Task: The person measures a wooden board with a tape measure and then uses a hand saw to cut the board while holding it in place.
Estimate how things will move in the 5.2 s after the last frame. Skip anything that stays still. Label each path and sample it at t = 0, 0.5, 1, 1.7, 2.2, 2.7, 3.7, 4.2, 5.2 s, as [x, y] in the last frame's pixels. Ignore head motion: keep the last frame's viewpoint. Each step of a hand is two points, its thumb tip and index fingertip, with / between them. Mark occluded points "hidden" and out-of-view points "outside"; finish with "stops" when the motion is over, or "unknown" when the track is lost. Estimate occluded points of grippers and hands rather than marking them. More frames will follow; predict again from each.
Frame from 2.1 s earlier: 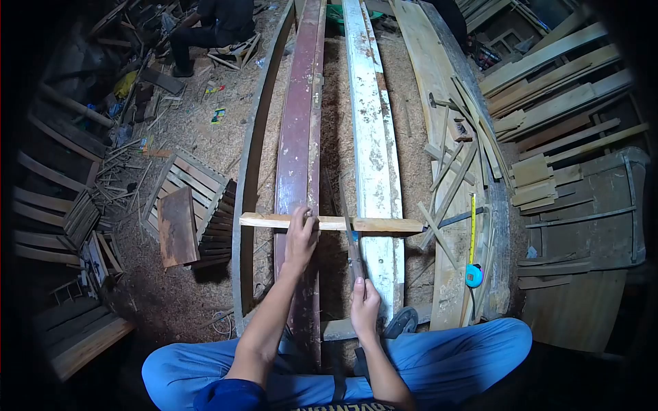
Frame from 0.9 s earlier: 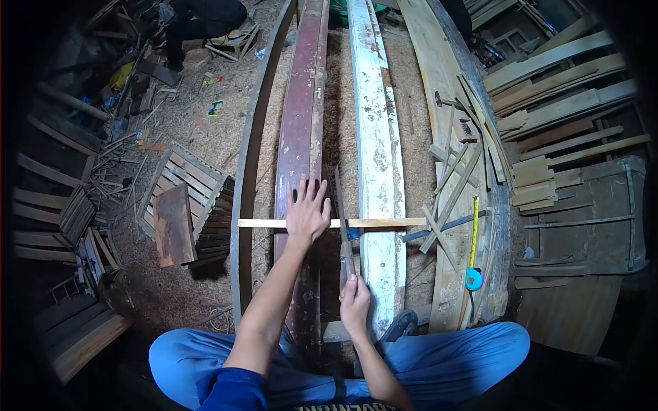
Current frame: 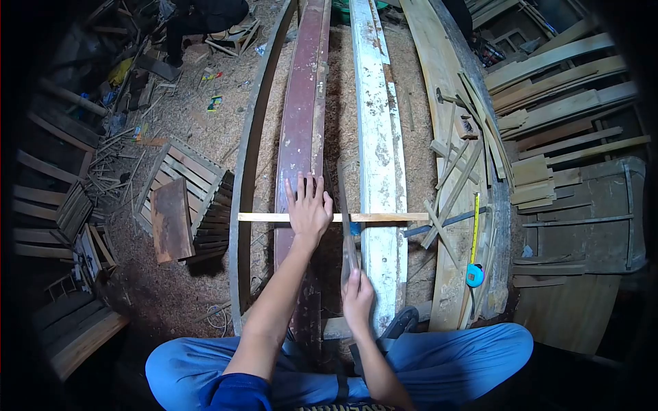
hand saw: [347, 223] [345, 223] [346, 221] [345, 217] [345, 229] [347, 219] [348, 241] [347, 216] [347, 224]
right hand: [354, 268]/[346, 279] [348, 273]/[340, 282] [354, 267]/[344, 280] [350, 263]/[343, 274] [350, 277]/[342, 286] [354, 265]/[345, 276] [355, 285]/[345, 296] [353, 265]/[344, 274] [355, 270]/[345, 281]

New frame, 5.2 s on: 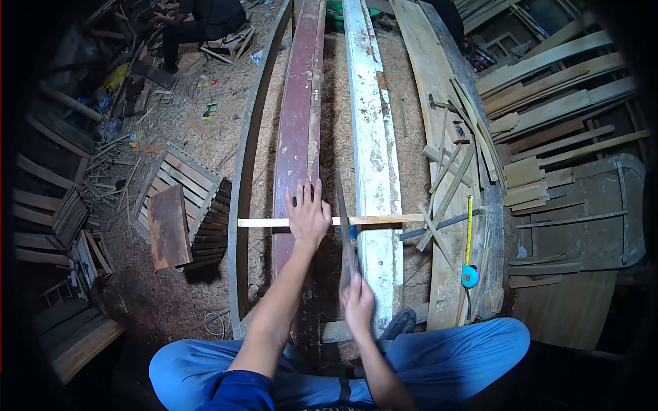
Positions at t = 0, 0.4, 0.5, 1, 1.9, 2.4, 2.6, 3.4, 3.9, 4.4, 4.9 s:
hand saw: [344, 228] [343, 230] [343, 221] [347, 250] [344, 226] [344, 222] [344, 225] [346, 229] [344, 218] [349, 242] [348, 243]
right hand: [353, 272]/[344, 283] [353, 277]/[345, 290] [349, 268]/[341, 281] [355, 291]/[347, 302] [353, 277]/[345, 289] [350, 271]/[342, 283] [349, 271]/[342, 283] [352, 277]/[348, 290] [351, 261]/[346, 275] [358, 284]/[351, 297] [357, 284]/[352, 297]

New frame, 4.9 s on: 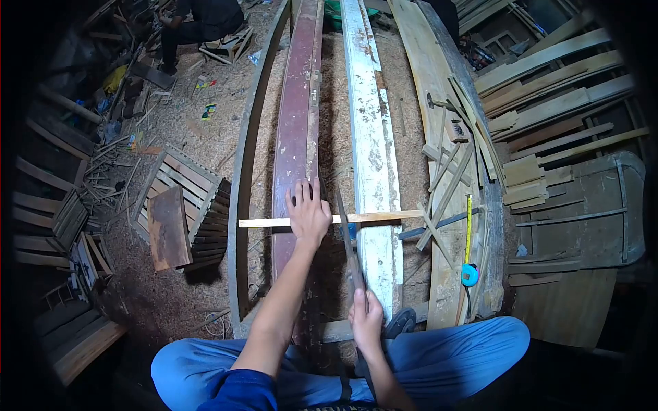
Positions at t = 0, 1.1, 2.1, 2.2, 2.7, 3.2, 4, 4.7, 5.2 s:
hand saw: [347, 242] [347, 244] [342, 230] [345, 244] [345, 213] [345, 221] [345, 218] [347, 232] [346, 226]
right hand: [356, 283]/[351, 297] [351, 288]/[348, 298] [347, 277]/[343, 288] [350, 288]/[345, 298] [358, 258]/[348, 272] [356, 265]/[348, 278] [350, 262]/[348, 275] [358, 274]/[355, 291] [355, 273]/[347, 286]

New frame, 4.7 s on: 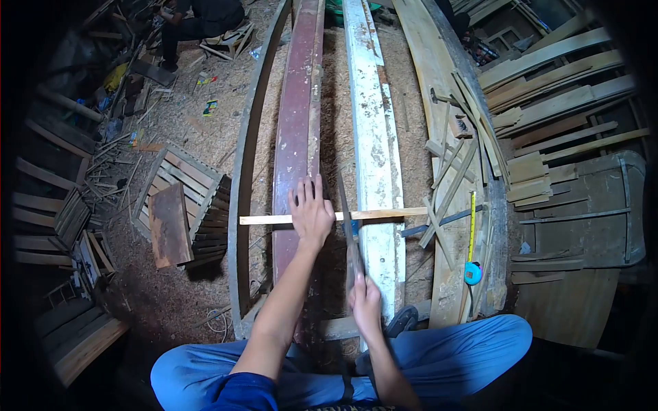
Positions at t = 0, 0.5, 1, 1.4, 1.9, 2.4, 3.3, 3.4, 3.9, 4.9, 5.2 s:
hand saw: [349, 230] [347, 224] [350, 250] [348, 239] [349, 230] [347, 218] [348, 250] [349, 235] [347, 212] [348, 216] [349, 233]
right hand: [359, 273]/[356, 290] [356, 271]/[349, 285] [356, 294]/[350, 306] [350, 284]/[347, 294] [358, 270]/[351, 283] [354, 267]/[348, 282] [352, 293]/[347, 304] [356, 278]/[350, 291] [354, 260]/[348, 274] [356, 261]/[349, 275] [356, 273]/[350, 284]

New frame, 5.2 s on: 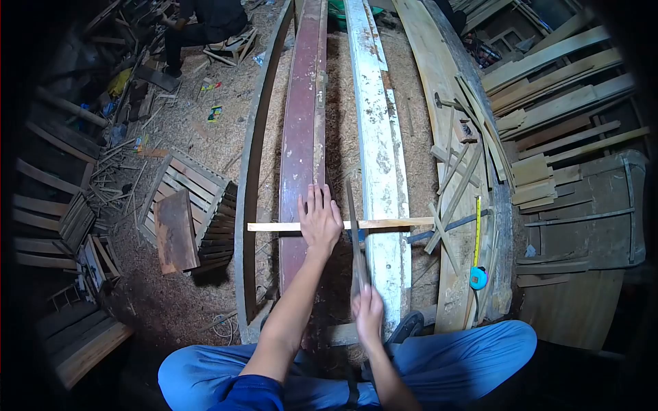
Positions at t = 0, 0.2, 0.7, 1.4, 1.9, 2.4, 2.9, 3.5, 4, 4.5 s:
hand saw: [356, 240] [354, 231] [355, 246] [355, 239] [359, 224] [356, 243] [355, 232] [358, 261] [358, 244] [354, 219]
right hand: [363, 280]/[356, 291] [360, 280]/[355, 292] [364, 289]/[355, 298] [361, 284]/[372, 271] [362, 270]/[369, 257] [359, 282]/[363, 267] [360, 274]/[363, 260] [363, 300]/[366, 284] [364, 282]/[367, 267] [362, 261]/[364, 249]

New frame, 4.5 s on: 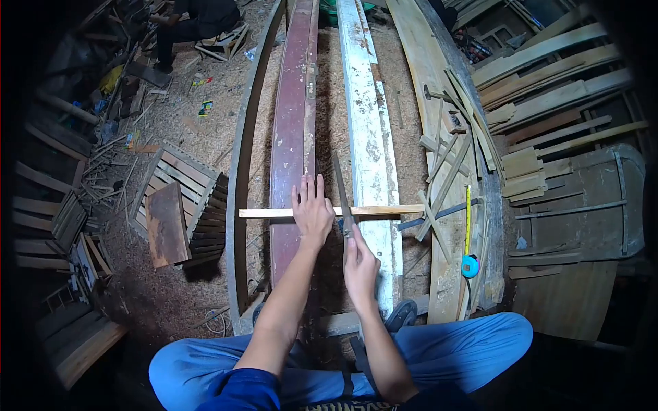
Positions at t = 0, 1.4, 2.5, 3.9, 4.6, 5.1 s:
hand saw: [344, 203] [347, 216] [344, 202] [349, 233] [348, 238] [348, 214]
right hand: [353, 245]/[355, 233] [355, 261]/[357, 249] [351, 251]/[355, 237] [355, 268]/[358, 255] [358, 277]/[360, 264] [354, 251]/[356, 239]

